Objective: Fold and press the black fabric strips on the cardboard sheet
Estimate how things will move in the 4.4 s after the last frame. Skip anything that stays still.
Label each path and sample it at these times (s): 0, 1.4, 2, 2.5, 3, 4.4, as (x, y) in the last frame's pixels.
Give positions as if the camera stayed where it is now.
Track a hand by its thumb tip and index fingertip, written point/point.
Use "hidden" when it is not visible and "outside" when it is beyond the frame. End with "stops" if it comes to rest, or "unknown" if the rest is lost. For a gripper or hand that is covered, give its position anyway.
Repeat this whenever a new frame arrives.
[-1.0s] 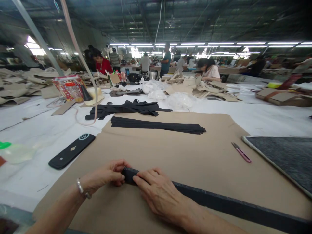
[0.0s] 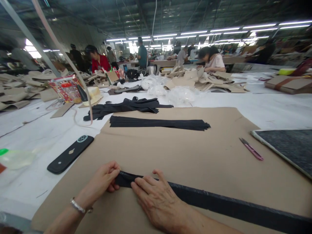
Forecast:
black fabric strip: (197, 198) (183, 195) (177, 195) (178, 198) (176, 197) (176, 196)
left hand: (125, 168)/(120, 173) (104, 190)/(112, 177) (108, 197)/(115, 183) (106, 200)/(111, 187) (105, 202)/(109, 186) (103, 201)/(105, 184)
right hand: (140, 198)/(132, 186) (137, 198)/(127, 188) (136, 211)/(128, 193) (134, 191)/(128, 188) (114, 184)/(115, 182) (113, 183)/(107, 182)

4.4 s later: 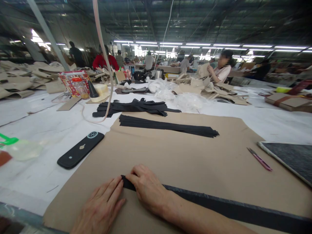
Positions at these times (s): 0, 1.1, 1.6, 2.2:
black fabric strip: (200, 200) (193, 197) (202, 197) (207, 198)
left hand: (123, 200)/(124, 182) (119, 196)/(125, 182) (123, 196)/(130, 179) (128, 195)/(138, 179)
right hand: (132, 183)/(126, 181) (138, 182)/(135, 182) (144, 185)/(146, 186) (159, 190)/(160, 191)

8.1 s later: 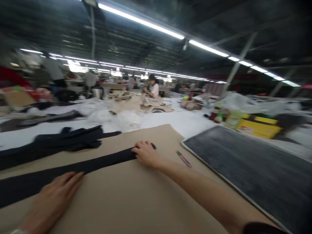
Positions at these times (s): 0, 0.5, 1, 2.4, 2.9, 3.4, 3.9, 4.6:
right hand: (135, 155)/(131, 152) outside outside unknown

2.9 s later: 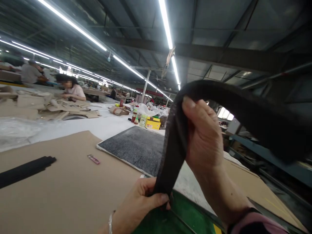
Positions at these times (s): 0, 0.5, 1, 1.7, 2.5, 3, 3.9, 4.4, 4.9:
black fabric strip: (175, 133) outside hidden hidden hidden hidden hidden outside outside
right hand: (184, 100)/(181, 105) (94, 155)/(102, 155) (80, 177)/(85, 163) unknown

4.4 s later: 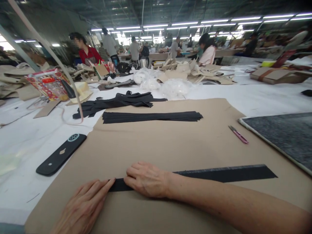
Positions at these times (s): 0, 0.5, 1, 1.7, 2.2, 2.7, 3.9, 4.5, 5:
black fabric strip: (184, 176) (184, 176) (187, 179) (196, 181) (198, 182) (212, 182) (229, 186) (232, 189) (238, 186)
left hand: (103, 198)/(113, 181) (106, 196)/(120, 180) (106, 195)/(121, 180) (152, 193)/(166, 177) (149, 188)/(173, 179) (183, 187)/(200, 174) unknown
right hand: (129, 185)/(133, 184) (141, 185)/(143, 185) (162, 183)/(163, 185) (179, 185)/(181, 185) (204, 183)/(204, 185) (219, 182)/(215, 181) (263, 187)/(256, 186) (281, 189)/(271, 186) (305, 191)/(293, 187)

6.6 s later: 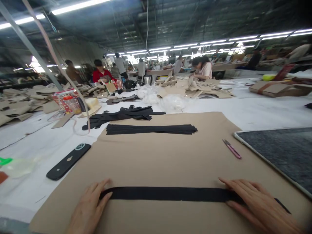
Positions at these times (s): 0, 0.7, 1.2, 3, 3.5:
black fabric strip: (178, 194) (149, 127) (148, 127) hidden hidden
left hand: (108, 192)/(108, 180) (112, 126)/(110, 125) (124, 133)/(123, 124) unknown
right hand: (229, 200)/(220, 182) (185, 126)/(177, 124) (168, 132)/(166, 121) unknown

